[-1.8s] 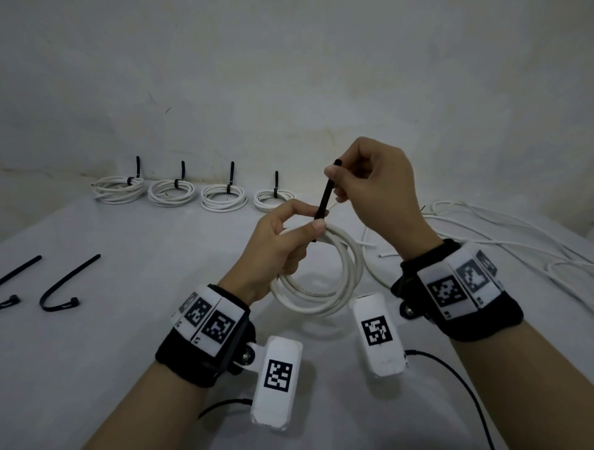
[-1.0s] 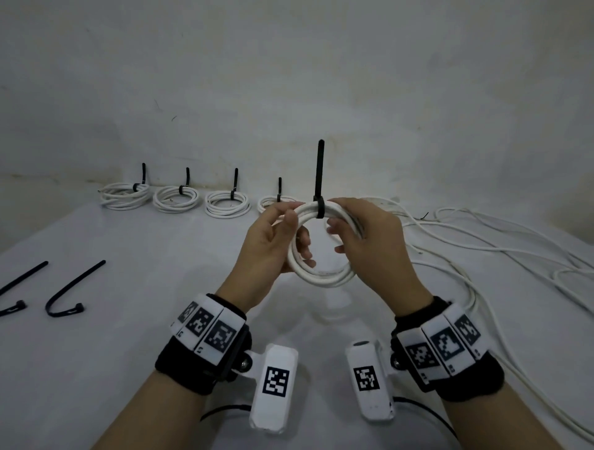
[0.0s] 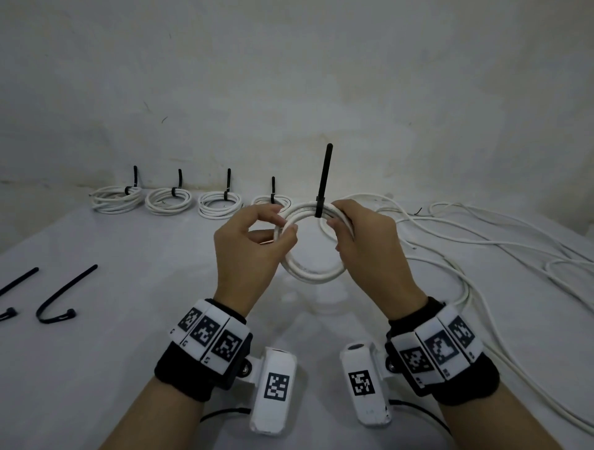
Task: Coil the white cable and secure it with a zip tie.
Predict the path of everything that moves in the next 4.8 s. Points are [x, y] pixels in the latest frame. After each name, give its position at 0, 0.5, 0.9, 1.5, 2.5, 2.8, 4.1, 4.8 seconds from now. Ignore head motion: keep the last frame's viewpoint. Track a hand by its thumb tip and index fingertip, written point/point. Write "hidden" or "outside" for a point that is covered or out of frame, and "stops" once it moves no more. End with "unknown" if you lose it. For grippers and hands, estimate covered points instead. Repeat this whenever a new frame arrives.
white cable coil with black zip tie: [314, 241] [321, 239] [324, 240] [313, 250] [299, 243] [282, 227] [75, 228] [70, 230]
left hand: [293, 227]/[284, 225] [294, 228]/[291, 217] [285, 227]/[291, 218] [283, 209]/[304, 233] [272, 204]/[274, 235] [246, 189]/[276, 210] [53, 216]/[54, 219] [102, 233]/[69, 220]
right hand: [329, 217]/[326, 210] [335, 213]/[329, 208] [342, 213]/[330, 205] [322, 222]/[318, 218] [306, 184]/[307, 192] [295, 190]/[293, 207] [233, 252]/[224, 246] [232, 250]/[224, 246]

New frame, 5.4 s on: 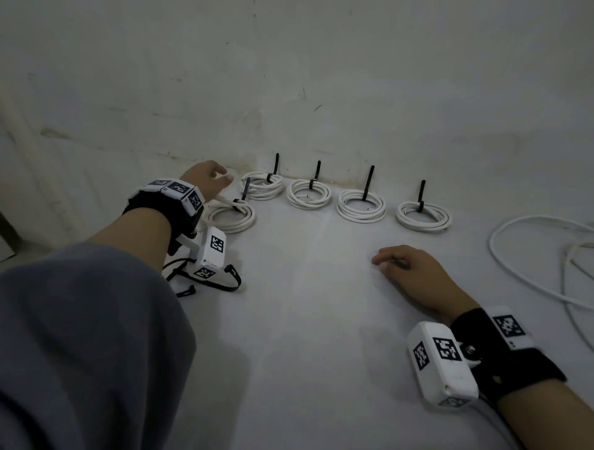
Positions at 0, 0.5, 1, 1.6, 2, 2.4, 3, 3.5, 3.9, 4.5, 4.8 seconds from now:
long white cable: [538, 262] [538, 262] [566, 269] [537, 265] [475, 133] [400, 233] [474, 205] [473, 199] [391, 145] [427, 186] [482, 228]
left hand: [230, 175]/[222, 174] [339, 150]/[339, 158] [498, 235]/[486, 246] [593, 198]/[583, 241] [414, 105]/[437, 127] [403, 125]/[421, 146] [547, 169]/[561, 220] [523, 163]/[549, 207] [404, 130]/[429, 150] [477, 148]/[497, 181] [557, 182]/[573, 224]
right hand: [383, 265]/[372, 262] [453, 250]/[441, 251] [560, 299]/[541, 291] [571, 206]/[557, 191] outside [540, 266]/[500, 259] outside outside outside [567, 246]/[548, 240] outside

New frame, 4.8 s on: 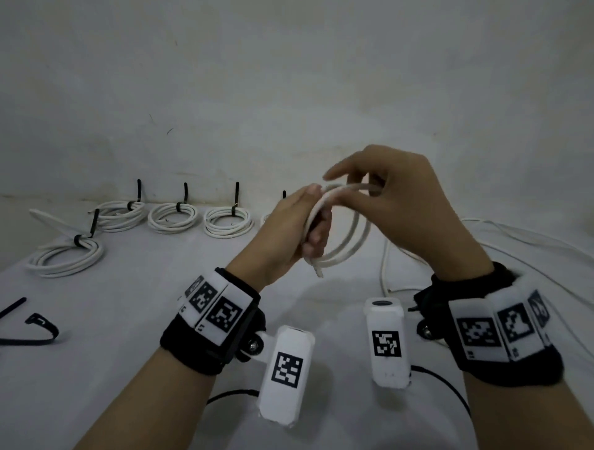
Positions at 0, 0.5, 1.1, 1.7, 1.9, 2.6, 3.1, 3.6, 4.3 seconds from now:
long white cable: [338, 225] [331, 213] [332, 214] [263, 179] [272, 190] [319, 228] [328, 224] [342, 223] [253, 172]
left hand: [314, 183]/[324, 214] [294, 168]/[319, 199] [302, 171]/[300, 207] [220, 151]/[233, 172] [233, 153]/[251, 175] [305, 184]/[313, 215] [309, 172]/[313, 206] [337, 178]/[316, 214] [214, 138]/[215, 167]
right hand: [330, 189]/[327, 177] [347, 174]/[338, 177] [349, 161]/[356, 192] [361, 229]/[347, 229] [346, 242]/[320, 245] [338, 232]/[341, 220] [335, 185]/[322, 164] [354, 179]/[336, 177] [378, 187]/[365, 176]

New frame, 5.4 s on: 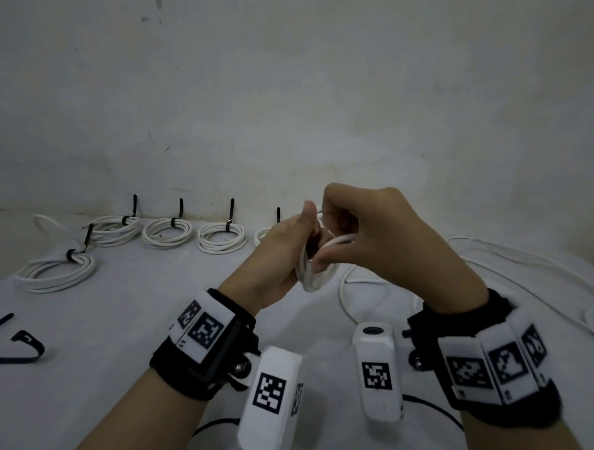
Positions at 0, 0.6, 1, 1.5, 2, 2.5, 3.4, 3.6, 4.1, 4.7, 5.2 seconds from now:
long white cable: [317, 255] [309, 238] [284, 217] [240, 196] [267, 212] [310, 258] [328, 239] [324, 238] [293, 208] [320, 218] [309, 195]
left hand: [310, 200]/[329, 235] [286, 179]/[294, 223] [263, 167]/[263, 194] [193, 150]/[210, 175] [242, 162]/[250, 190] [304, 196]/[322, 239] [320, 203]/[318, 227] [313, 204]/[311, 226] [263, 172]/[259, 199] [292, 177]/[282, 205] [279, 169]/[274, 198]
right hand: [312, 262]/[339, 232] [353, 180]/[343, 172] [370, 179]/[365, 186] [359, 228]/[335, 214] [322, 243]/[294, 252] [300, 228]/[314, 217] [338, 205]/[337, 205] [332, 203]/[335, 205] [349, 193]/[340, 196] [354, 184]/[347, 184] [344, 171]/[336, 186]

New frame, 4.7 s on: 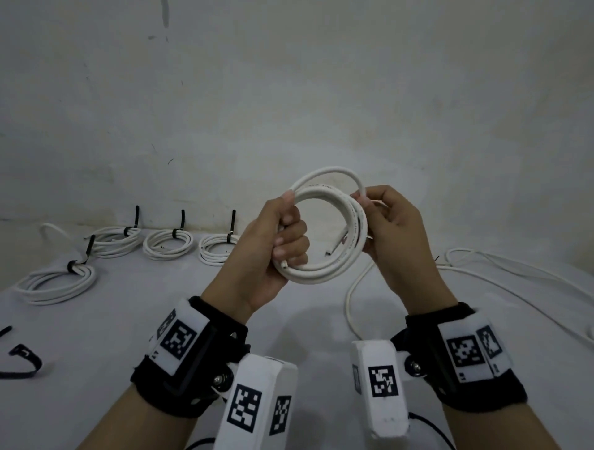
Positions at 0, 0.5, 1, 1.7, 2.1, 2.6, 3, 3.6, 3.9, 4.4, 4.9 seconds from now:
long white cable: [321, 232] [310, 210] [329, 219] [197, 279] [172, 320] [190, 314] [202, 304] [355, 280] [342, 288] [348, 297] [323, 306]
black zip tie: hidden hidden hidden outside outside outside [5, 320] [335, 349] [360, 320] [372, 319] [323, 288]
left hand: [293, 192]/[283, 220] [281, 184]/[275, 212] [308, 201]/[320, 220] [165, 242]/[183, 257] [26, 299]/[32, 314] unknown
right hand: [354, 199]/[347, 198] [345, 187]/[337, 200] [362, 185]/[330, 190] [227, 215]/[222, 261] [195, 255]/[194, 299] [208, 250]/[205, 291] [227, 241]/[220, 282] [379, 232]/[363, 268] [354, 239]/[347, 275] [354, 249]/[350, 266] [328, 258]/[313, 263]

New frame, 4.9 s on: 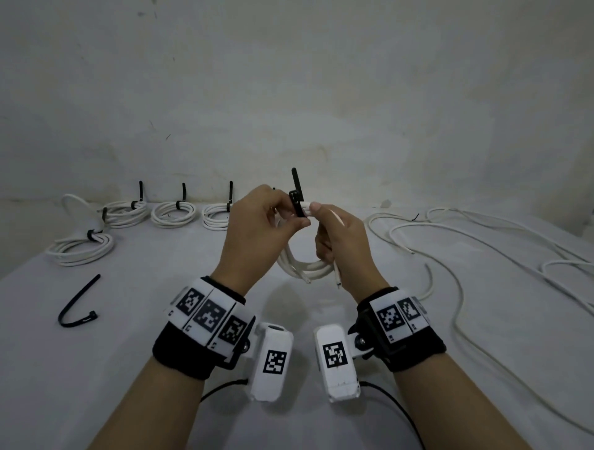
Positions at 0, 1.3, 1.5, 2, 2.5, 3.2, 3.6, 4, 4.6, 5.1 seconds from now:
long white cable: [309, 243] [287, 255] [283, 252] [282, 251] [285, 251] [282, 251] [282, 256] stops
black zip tie: [298, 198] [274, 208] [269, 225] [268, 223] [272, 224] [271, 222] [274, 223] [269, 225] stops
left hand: [309, 219]/[301, 214] [292, 222]/[274, 223] [283, 216]/[272, 218] [281, 221]/[266, 221] [285, 220]/[272, 221] [289, 220]/[269, 222] [296, 228]/[271, 225] [295, 227]/[275, 222] [285, 221]/[266, 223] [288, 221]/[265, 228]
right hand: [313, 206]/[300, 211] [301, 205]/[302, 201] [296, 212]/[295, 208] [296, 208]/[292, 211] [301, 206]/[290, 207] [295, 213]/[288, 208] [294, 211]/[290, 209] [290, 213]/[283, 210] [292, 223]/[289, 219] [290, 219]/[286, 210]

